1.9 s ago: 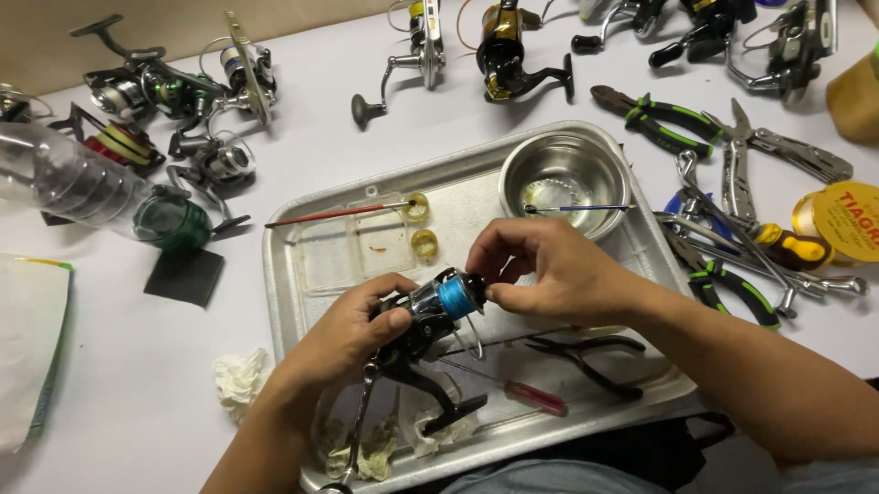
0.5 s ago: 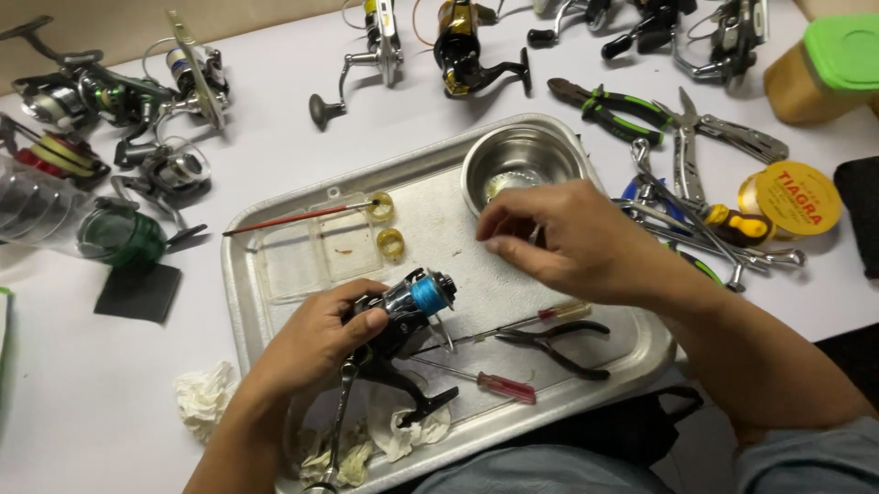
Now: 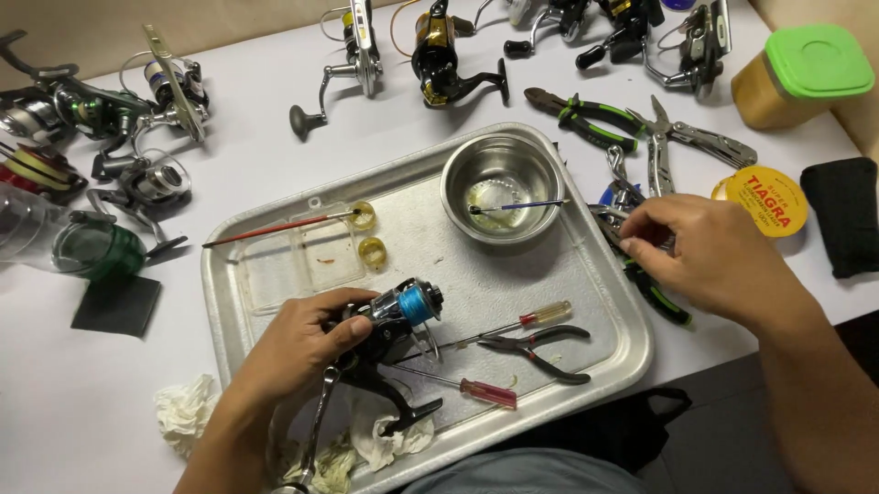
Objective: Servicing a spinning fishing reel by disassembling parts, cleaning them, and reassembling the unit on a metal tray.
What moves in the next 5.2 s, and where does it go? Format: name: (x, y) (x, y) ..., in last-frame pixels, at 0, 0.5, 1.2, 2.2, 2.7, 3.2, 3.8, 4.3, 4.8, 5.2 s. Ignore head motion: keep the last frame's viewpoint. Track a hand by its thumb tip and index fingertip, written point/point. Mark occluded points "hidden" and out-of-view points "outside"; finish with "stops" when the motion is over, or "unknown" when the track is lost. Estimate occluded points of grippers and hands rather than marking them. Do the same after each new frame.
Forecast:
black spinning reel body: (371, 340) (367, 340) (327, 355) (371, 338) (364, 336) (357, 336) stops
spool with blue line: (409, 305) (418, 315) (385, 328) (420, 314) (413, 311) (407, 311) stops
black drag knob: (435, 295) (444, 307) (411, 320) (450, 303) (443, 301) stops
green and black long-nose pliers: (646, 281) (619, 268) (330, 365) outside hidden hidden hidden hidden hidden hidden
left hand: (370, 321)/(380, 304) (372, 325)/(377, 320) (295, 314)/(341, 286) outside unknown
right hand: (631, 245)/(626, 241) (627, 246)/(628, 214) (520, 271)/(510, 208) (453, 313)/(447, 300) (446, 314)/(438, 296) (435, 312)/(432, 292) stops

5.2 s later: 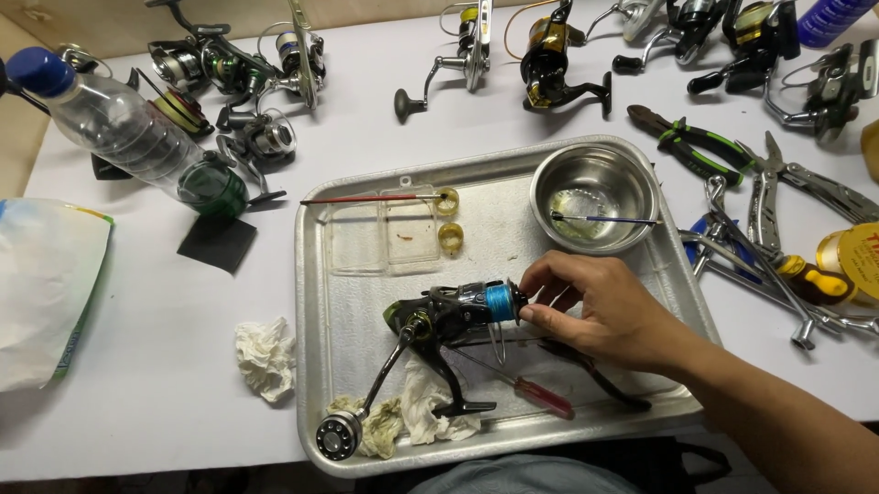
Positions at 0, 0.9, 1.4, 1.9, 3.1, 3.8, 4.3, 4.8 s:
left hand: (12, 466)/(37, 446) (452, 373)/(450, 285) (439, 356)/(446, 296) (441, 355)/(446, 301) (435, 353)/(441, 305) (433, 351)/(441, 304) (436, 353)/(442, 303) (440, 344)/(447, 304)
right hand: (525, 310)/(522, 291) (528, 322)/(530, 304) (526, 303)/(524, 303) (520, 294)/(518, 311) (518, 312)/(512, 296) (520, 309)/(513, 299) (516, 309)/(508, 289) (513, 288)/(505, 276)

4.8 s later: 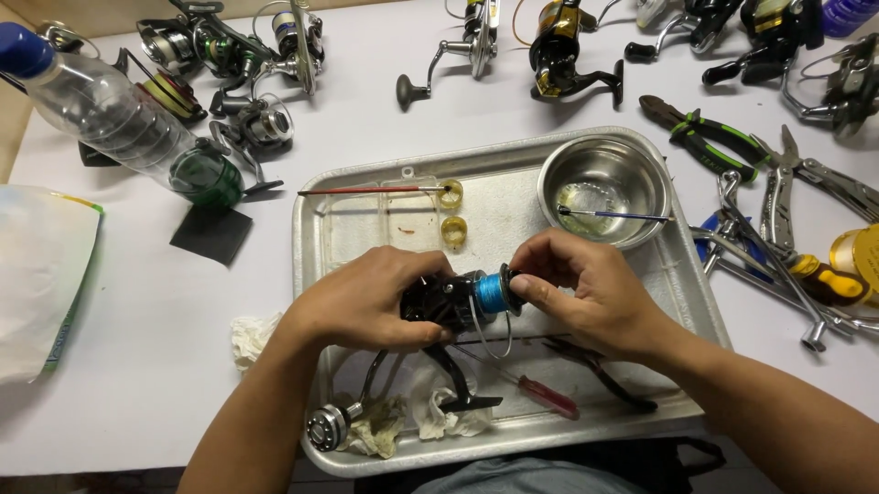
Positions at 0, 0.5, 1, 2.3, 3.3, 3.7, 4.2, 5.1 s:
black spinning reel body: (431, 307) (424, 287) (429, 291) (435, 287) (446, 296) stops
spool with blue line: (489, 292) (481, 268) (483, 268) (492, 272) (504, 287) stops
black drag knob: (516, 288) (512, 263) (516, 261) (526, 268) (535, 283) (532, 273) (535, 275) (537, 279)
left hand: (441, 335)/(448, 294) (439, 270)/(455, 254) (437, 257)/(446, 270) (448, 267)/(456, 265) (460, 278)/(458, 282) (454, 269)/(454, 275) (456, 273)/(456, 276) (460, 278)/(455, 283)
right hand: (517, 278)/(509, 266) (523, 271)/(514, 268) (523, 267)/(516, 252) (534, 265)/(527, 258) (539, 285)/(539, 272) (543, 288)/(537, 259) (547, 273)/(543, 263) (540, 273)/(541, 272)

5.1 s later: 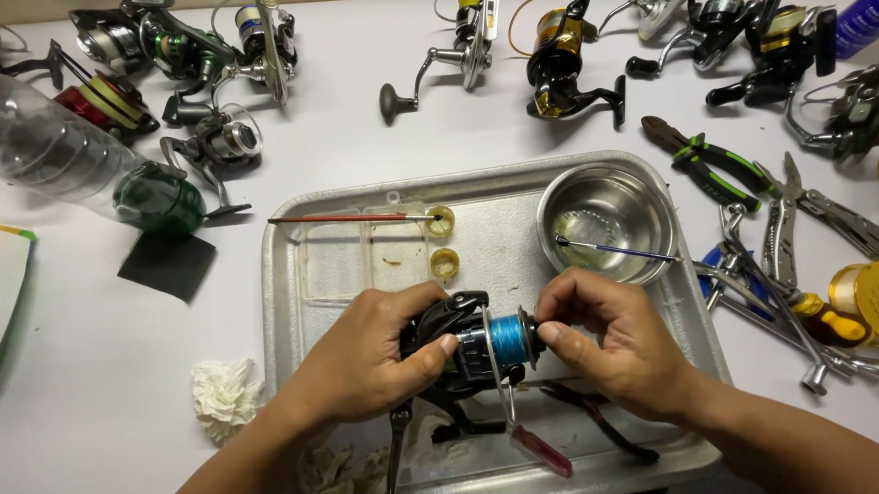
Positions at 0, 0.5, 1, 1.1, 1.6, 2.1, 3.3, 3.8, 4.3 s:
black spinning reel body: (438, 351) (435, 349) (439, 345) (439, 345) (434, 351) (428, 361) (404, 351) (410, 342) (419, 352)
spool with blue line: (501, 340) (498, 338) (498, 331) (498, 331) (497, 338) (494, 352) (466, 325) (473, 315) (542, 318)
black drag knob: (538, 335) (536, 331) (532, 326) (532, 326) (535, 334) (541, 349) (486, 225) (477, 224) (477, 224)
left hand: (454, 341)/(447, 337) (450, 335)/(447, 331) (453, 334)/(450, 324) (455, 335)/(451, 320) (450, 332)/(435, 337) (448, 335)/(429, 352) (417, 309)/(450, 308) (421, 304)/(445, 304) (429, 323)/(434, 324)
right hand: (542, 331)/(541, 325) (553, 330)/(557, 330) (535, 331)/(539, 331) (535, 330)/(539, 335) (544, 342)/(549, 341) (546, 352)/(550, 341) (494, 225)/(509, 213) (509, 242)/(504, 233) (558, 354)/(546, 298)

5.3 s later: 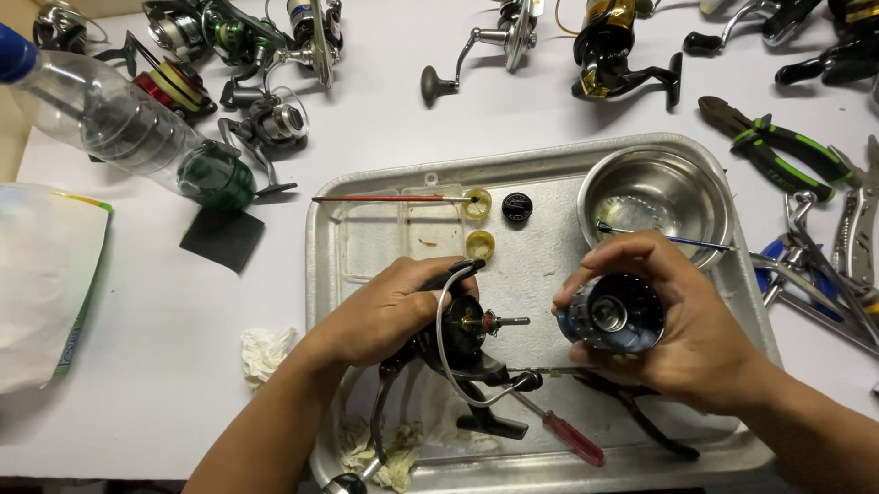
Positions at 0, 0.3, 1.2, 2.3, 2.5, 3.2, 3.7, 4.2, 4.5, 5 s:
black spinning reel body: (442, 336) (445, 347) (453, 365) (439, 353) (440, 356) (443, 351) (443, 353) (436, 381) stops
spool with blue line: (613, 313) (602, 328) (597, 336) (651, 200) (604, 197) (514, 102) (518, 89) (515, 143) (521, 149) (541, 165)
left hand: (447, 294)/(479, 303) (469, 302)/(473, 316) (486, 332)/(472, 340) (460, 307)/(469, 316) (459, 311)/(473, 297) (465, 308)/(476, 276) (465, 311)/(476, 278) (475, 342)/(450, 352) (477, 355)/(447, 360) (478, 354)/(447, 360)
right hand: (573, 363)/(592, 275) (558, 357)/(577, 294) (554, 357)/(581, 301) (655, 253)/(631, 178) (620, 239)/(578, 176) (494, 118)/(504, 74) (504, 107)/(497, 60) (511, 167)/(504, 118) (514, 178)/(508, 126) (538, 192)/(529, 147)

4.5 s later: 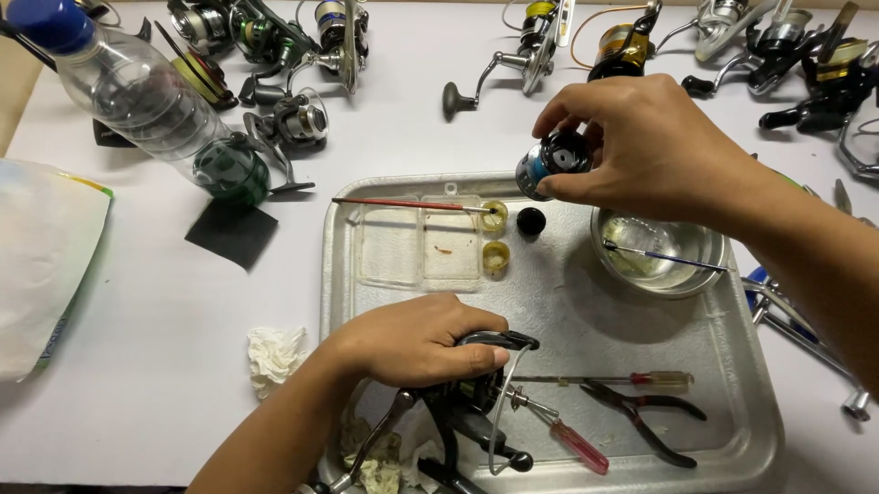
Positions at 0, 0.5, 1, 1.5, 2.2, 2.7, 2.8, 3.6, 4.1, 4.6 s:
black spinning reel body: (461, 390) (462, 388) (464, 386) (467, 376) (479, 343) (492, 297) (492, 292) (515, 325) (513, 322) (517, 317)
spool with blue line: (552, 165) (565, 182) (583, 196) (577, 203) stops
small steel bowl with blue brush: (659, 236) (659, 236) (659, 236) (659, 236) (671, 221) (681, 217) stops
left hand: (507, 357)/(471, 362) (507, 356)/(470, 362) (506, 353)/(474, 358) (504, 341)/(480, 349) (496, 292)/(502, 315) (467, 248)/(513, 263) (465, 239)/(506, 256) (512, 364)/(530, 288) (511, 357)/(522, 284) (510, 355)/(523, 286)
right hand: (545, 190)/(542, 142) (563, 206)/(556, 164) (581, 223)/(573, 179) (592, 194)/(594, 164) (698, 167)/(689, 171) (647, 279)/(618, 285) (617, 298)/(585, 298) (596, 320)/(639, 359) (597, 311)/(630, 352) (604, 309)/(627, 343)

